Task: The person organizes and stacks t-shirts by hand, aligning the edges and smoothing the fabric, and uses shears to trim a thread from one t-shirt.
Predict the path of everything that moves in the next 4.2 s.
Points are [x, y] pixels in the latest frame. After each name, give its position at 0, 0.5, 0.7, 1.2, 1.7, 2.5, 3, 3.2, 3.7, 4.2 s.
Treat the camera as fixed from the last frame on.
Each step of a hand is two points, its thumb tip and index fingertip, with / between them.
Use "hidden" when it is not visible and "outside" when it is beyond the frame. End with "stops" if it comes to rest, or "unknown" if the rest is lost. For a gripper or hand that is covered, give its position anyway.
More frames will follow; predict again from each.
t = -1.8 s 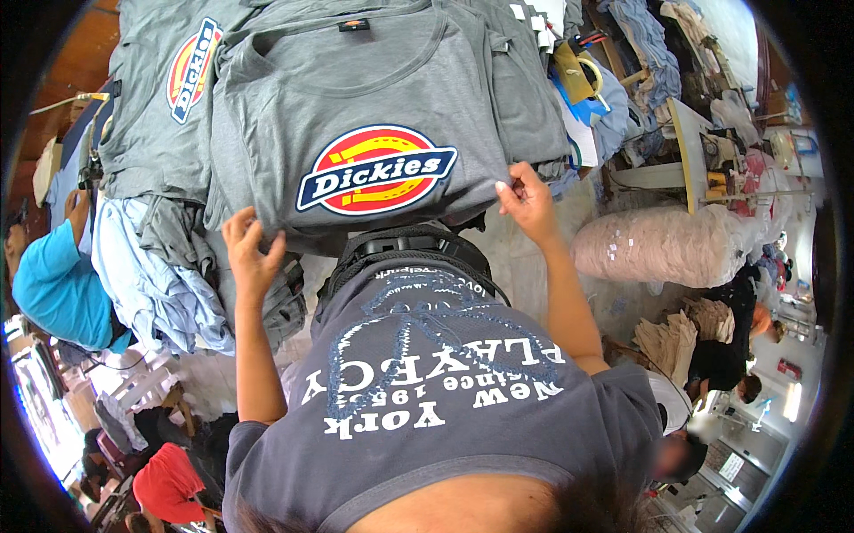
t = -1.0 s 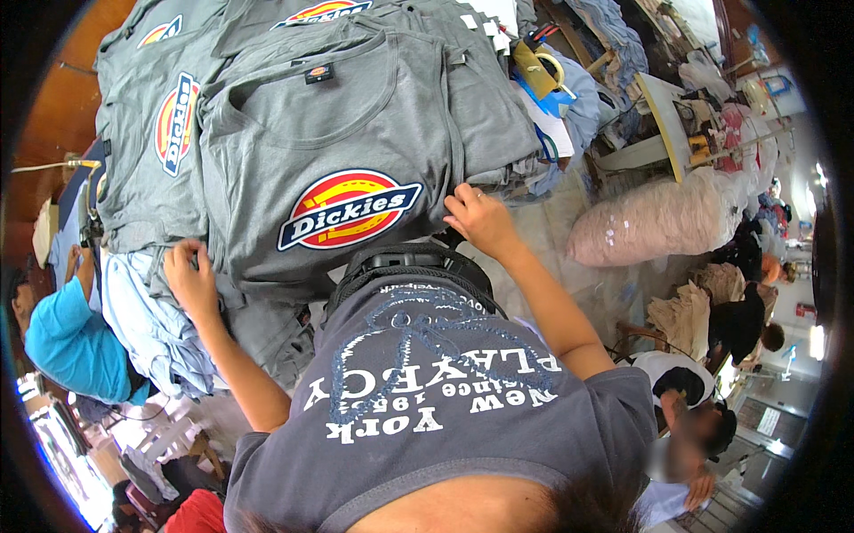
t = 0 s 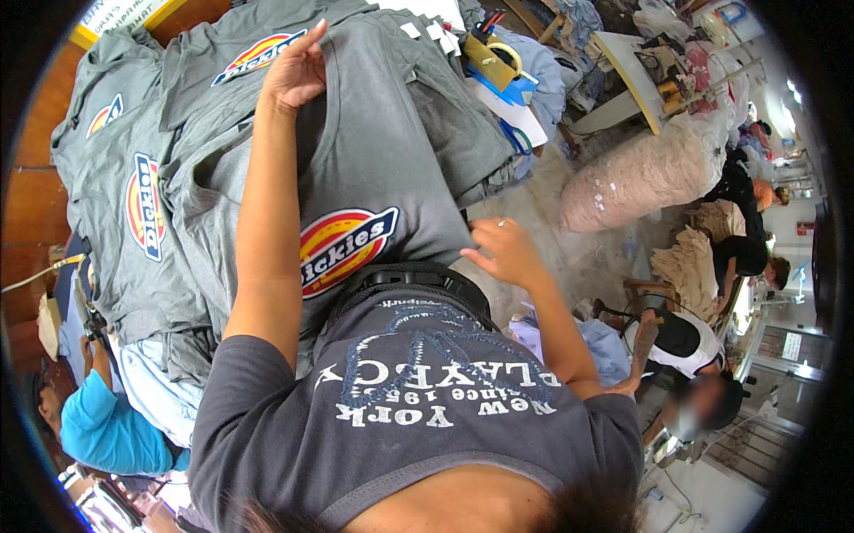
grey Dickies logo t-shirt: [350, 193] [367, 173] [350, 180] [325, 204] [314, 200] [316, 194] [310, 202] [307, 201] [324, 211] [327, 216]
left hand: [321, 31]/[336, 37] [330, 41]/[344, 45] [323, 55]/[329, 64] [198, 171]/[180, 177] [174, 153]/[177, 172] [180, 153]/[169, 166] [275, 335]/[261, 333] [278, 329]/[265, 327] [264, 349]/[254, 348] [262, 358]/[255, 357]
right hand: [470, 256]/[480, 245] [500, 217]/[502, 214] [499, 187]/[500, 187] [351, 63]/[361, 45] [333, 40]/[345, 35] [334, 46]/[342, 34] [498, 192]/[493, 177] [491, 203]/[492, 183] [507, 170]/[514, 173] [512, 168]/[516, 172]

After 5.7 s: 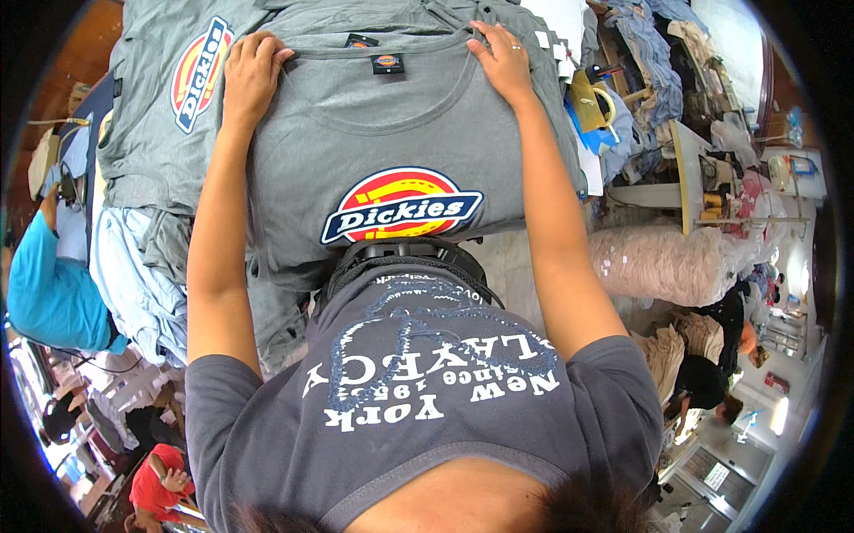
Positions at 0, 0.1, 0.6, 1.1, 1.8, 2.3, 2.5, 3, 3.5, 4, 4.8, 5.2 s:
grey Dickies logo t-shirt: [396, 167] [396, 166] [390, 149] [386, 145] [389, 143] [381, 135] [386, 135] [385, 142] [380, 142] [384, 168] [387, 159] [388, 158]
left hand: [290, 51]/[277, 42] [287, 43]/[272, 44] [273, 33]/[262, 49] [261, 29]/[243, 47] [239, 24]/[222, 34] [245, 27]/[224, 27] [257, 35]/[235, 37] [213, 119]/[199, 116] [271, 261]/[261, 260] [239, 282]/[232, 284] [306, 124]/[282, 94] [276, 55]/[262, 46]
right hand: [470, 45]/[479, 26] [475, 37]/[483, 24] [458, 23]/[474, 15] [460, 10]/[476, 1] outside outside [455, 0]/outside [523, 54]/[529, 41] [537, 226]/[547, 204] [561, 212]/[564, 204] [441, 121]/[446, 85] [456, 31]/[462, 11]

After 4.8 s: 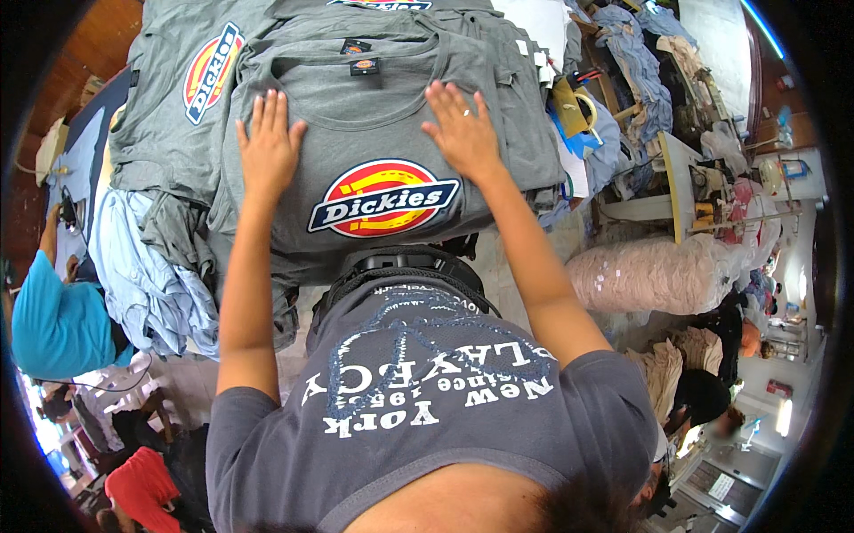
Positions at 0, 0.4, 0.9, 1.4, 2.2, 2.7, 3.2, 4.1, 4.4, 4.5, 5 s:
grey Dickies logo t-shirt: [378, 163] [379, 162] [377, 154] [377, 154] [408, 183] [445, 218] [403, 43] [366, 52] outside outside outside
left hand: [303, 124]/[284, 95] [281, 60]/[269, 52] [280, 56]/[265, 58] [235, 98]/[220, 82] unknown
right hand: [428, 125]/[432, 92] [443, 44]/[449, 26] [439, 33]/[453, 28] [481, 81]/[474, 59] unknown

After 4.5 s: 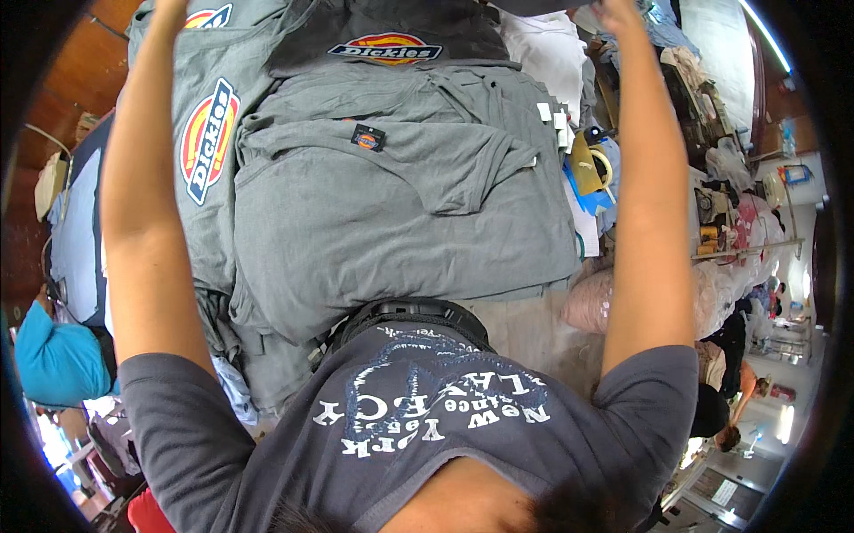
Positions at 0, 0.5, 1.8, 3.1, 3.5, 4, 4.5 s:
grey Dickies logo t-shirt: [534, 7] [400, 37] stops
plain grey t-shirt: [394, 227] [385, 229] [392, 184] [395, 196] [389, 200] [399, 212] [400, 237]
left hand: outside [299, 172]/[298, 150] [284, 142]/[263, 123] [353, 345]/[357, 325] [376, 350]/[371, 338] [251, 143]/[230, 118] [297, 278]/[302, 261]
right hand: outside [482, 194]/[478, 175] [498, 171]/[504, 143] [529, 260]/[518, 246] [518, 311]/[503, 303] [488, 103]/[484, 87] [519, 166]/[512, 161]

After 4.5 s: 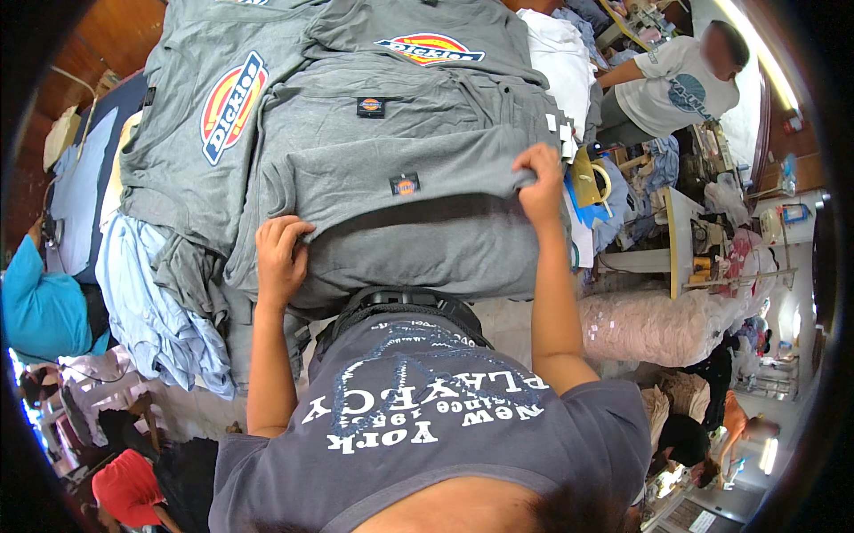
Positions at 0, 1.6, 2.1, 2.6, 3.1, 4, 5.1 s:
plain grey t-shirt: [407, 220] [397, 194] [420, 185] [408, 150] [403, 149] [428, 138] [407, 128]
right hand: [527, 169]/[521, 163] [599, 31]/[606, 22] [570, 202]/[575, 206] [556, 133]/[563, 123] [553, 232]/[555, 213] [545, 202]/[541, 201] [605, 197]/[598, 203]

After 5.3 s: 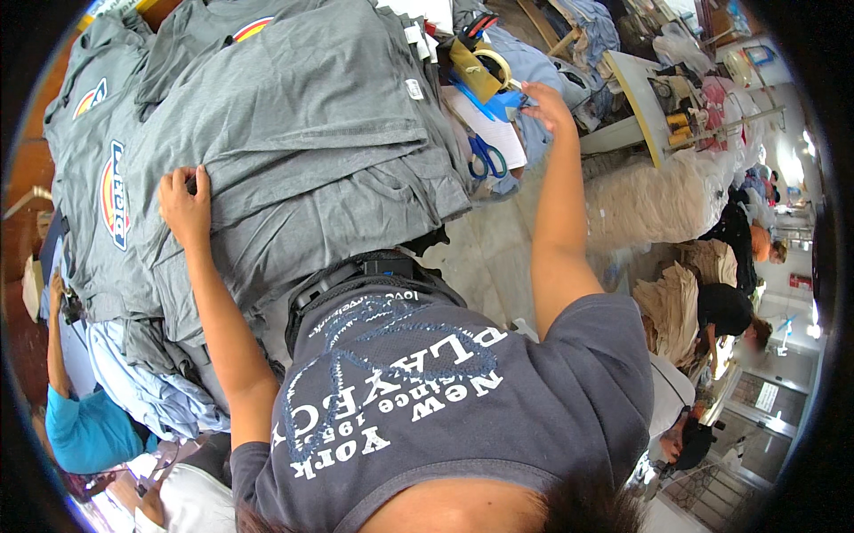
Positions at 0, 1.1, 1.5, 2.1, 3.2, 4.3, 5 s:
plain grey t-shirt: [294, 113] [294, 113] [294, 113] [294, 113] [273, 122] [307, 152] [292, 140]
small piece of masking tape: [518, 87] [540, 102] [421, 82] [404, 122] [349, 149] hidden hidden
left hand: [202, 168]/[193, 174] [217, 219]/[213, 211] [312, 190]/[311, 174] [312, 200]/[325, 180] [147, 243]/[137, 243] [158, 192]/[156, 200] [103, 202]/[98, 180]
right hand: [524, 82]/[520, 89] [536, 104]/[538, 106] [414, 100]/[416, 80] [399, 134]/[397, 123] [418, 96]/[439, 84] [395, 67]/[415, 62] [392, 92]/[417, 92]

